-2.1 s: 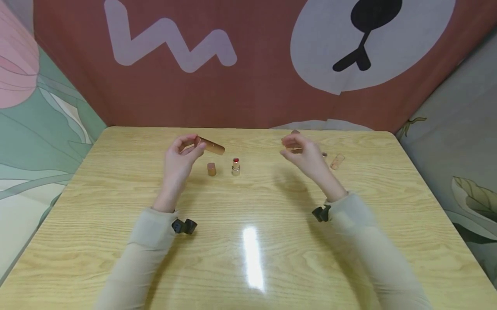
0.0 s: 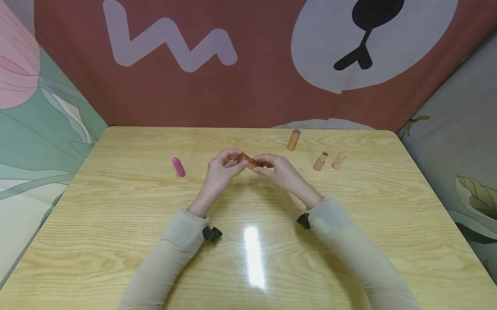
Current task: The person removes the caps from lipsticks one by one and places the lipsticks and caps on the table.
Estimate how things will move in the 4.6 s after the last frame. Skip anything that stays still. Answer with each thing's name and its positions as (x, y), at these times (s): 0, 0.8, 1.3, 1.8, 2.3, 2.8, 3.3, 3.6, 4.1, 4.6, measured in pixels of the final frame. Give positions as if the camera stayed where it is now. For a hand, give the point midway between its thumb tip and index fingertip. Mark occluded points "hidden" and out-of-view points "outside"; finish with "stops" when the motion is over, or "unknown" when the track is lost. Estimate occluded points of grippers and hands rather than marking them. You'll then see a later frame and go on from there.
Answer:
bronze lipstick cap: (247, 159) (246, 159) (244, 159) (237, 154) (236, 154) (233, 153) (230, 154) (226, 153) (219, 152) (211, 152)
bronze lipstick body: (256, 165) (256, 166) (255, 168) (255, 170) (256, 169) (261, 166) (265, 164) (266, 163) (270, 161) (274, 159)
left hand: (247, 157) (248, 158) (244, 155) (236, 151) (236, 151) (233, 150) (230, 150) (228, 149) (223, 149) (214, 148)
right hand: (255, 165) (254, 168) (256, 171) (260, 175) (262, 174) (265, 171) (268, 167) (270, 166) (274, 164) (278, 161)

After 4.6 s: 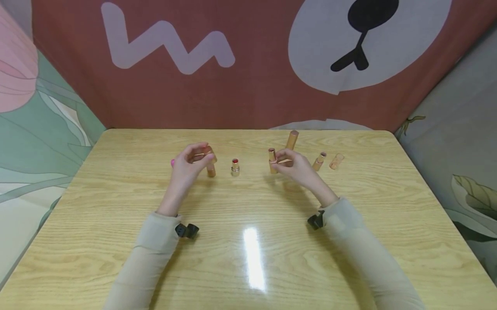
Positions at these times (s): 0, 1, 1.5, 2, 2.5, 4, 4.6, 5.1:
bronze lipstick cap: (210, 153) (186, 152) (169, 151) (157, 158) (158, 164) (161, 173) stops
bronze lipstick body: (273, 160) (282, 158) (287, 158) (294, 156) (304, 149) (346, 144) (356, 148) (358, 152)
left hand: (213, 150) (189, 147) (170, 146) (158, 152) (160, 160) (163, 168) stops
right hand: (276, 161) (285, 159) (289, 158) (297, 157) (306, 149) (348, 142) (357, 148) (359, 152)

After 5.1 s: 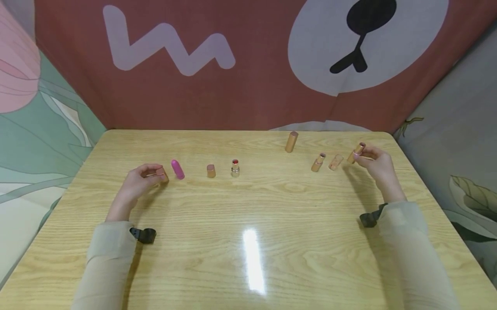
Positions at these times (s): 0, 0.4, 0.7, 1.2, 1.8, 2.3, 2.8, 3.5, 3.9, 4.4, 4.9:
bronze lipstick body: (356, 153) (356, 157) (356, 158) (355, 161) stops
left hand: (165, 171) (165, 172) (164, 172) (167, 173) (166, 173) (165, 174) (165, 174) (162, 164) (166, 160) (173, 161) (178, 162)

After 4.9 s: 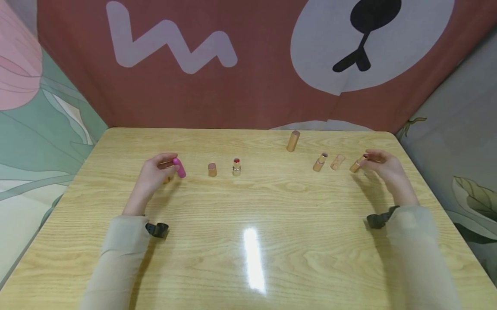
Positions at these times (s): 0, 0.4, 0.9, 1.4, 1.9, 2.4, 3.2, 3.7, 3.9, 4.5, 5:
pink lipstick cap: (178, 164) (178, 164) (179, 165) (179, 161) (184, 159) (191, 160) (210, 162) (224, 167) (230, 168) (241, 173) (243, 173)
pink lipstick body: (182, 174) (182, 174) (183, 173) (187, 170) (194, 167) (203, 168) (222, 170) (235, 175) (241, 178) (252, 181) (255, 181)
left hand: (179, 160) (180, 161) (180, 161) (179, 157) (184, 155) (191, 155) (209, 158) (224, 163) (231, 165) (241, 169) (244, 169)
right hand: (364, 155) (366, 146) (364, 139) (356, 135) (336, 138) (320, 143) (301, 152) (291, 159) (287, 162) (277, 170) (270, 174)

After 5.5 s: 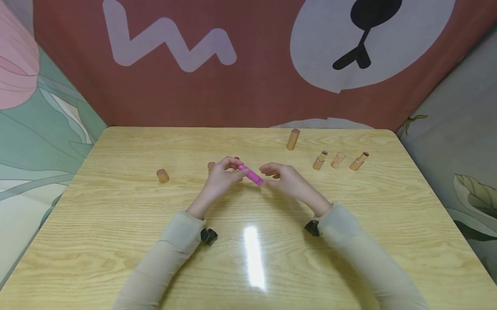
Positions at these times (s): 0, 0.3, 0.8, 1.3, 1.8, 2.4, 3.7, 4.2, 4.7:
pink lipstick cap: (246, 171) (248, 170) (248, 170) (248, 170) (247, 169) (241, 164) (208, 156) (198, 157) (196, 159)
pink lipstick body: (258, 180) (259, 179) (258, 178) (258, 178) (259, 178) (260, 178) (277, 166) (283, 165) (288, 164)
left hand: (247, 168) (249, 168) (250, 168) (250, 168) (249, 166) (242, 161) (208, 152) (198, 153) (197, 154)
right hand: (263, 176) (260, 177) (258, 178) (257, 179) (259, 180) (263, 182) (279, 170) (284, 167) (289, 166)

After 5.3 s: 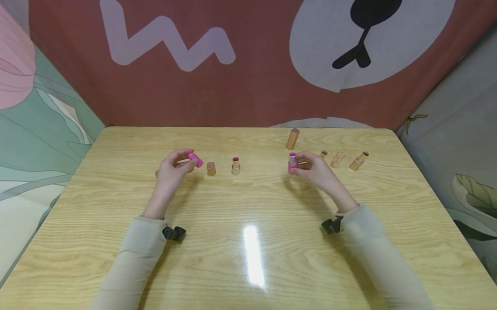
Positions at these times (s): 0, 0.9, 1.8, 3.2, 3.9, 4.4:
pink lipstick cap: (196, 159) (196, 162) (196, 165) (197, 169) stops
pink lipstick body: (292, 164) (305, 164) (313, 169) (317, 174) stops
left hand: (196, 155) (197, 158) (200, 162) (200, 167) (200, 169) (202, 170)
right hand: (293, 165) (307, 166) (315, 171) (318, 175) (330, 166) (329, 153)

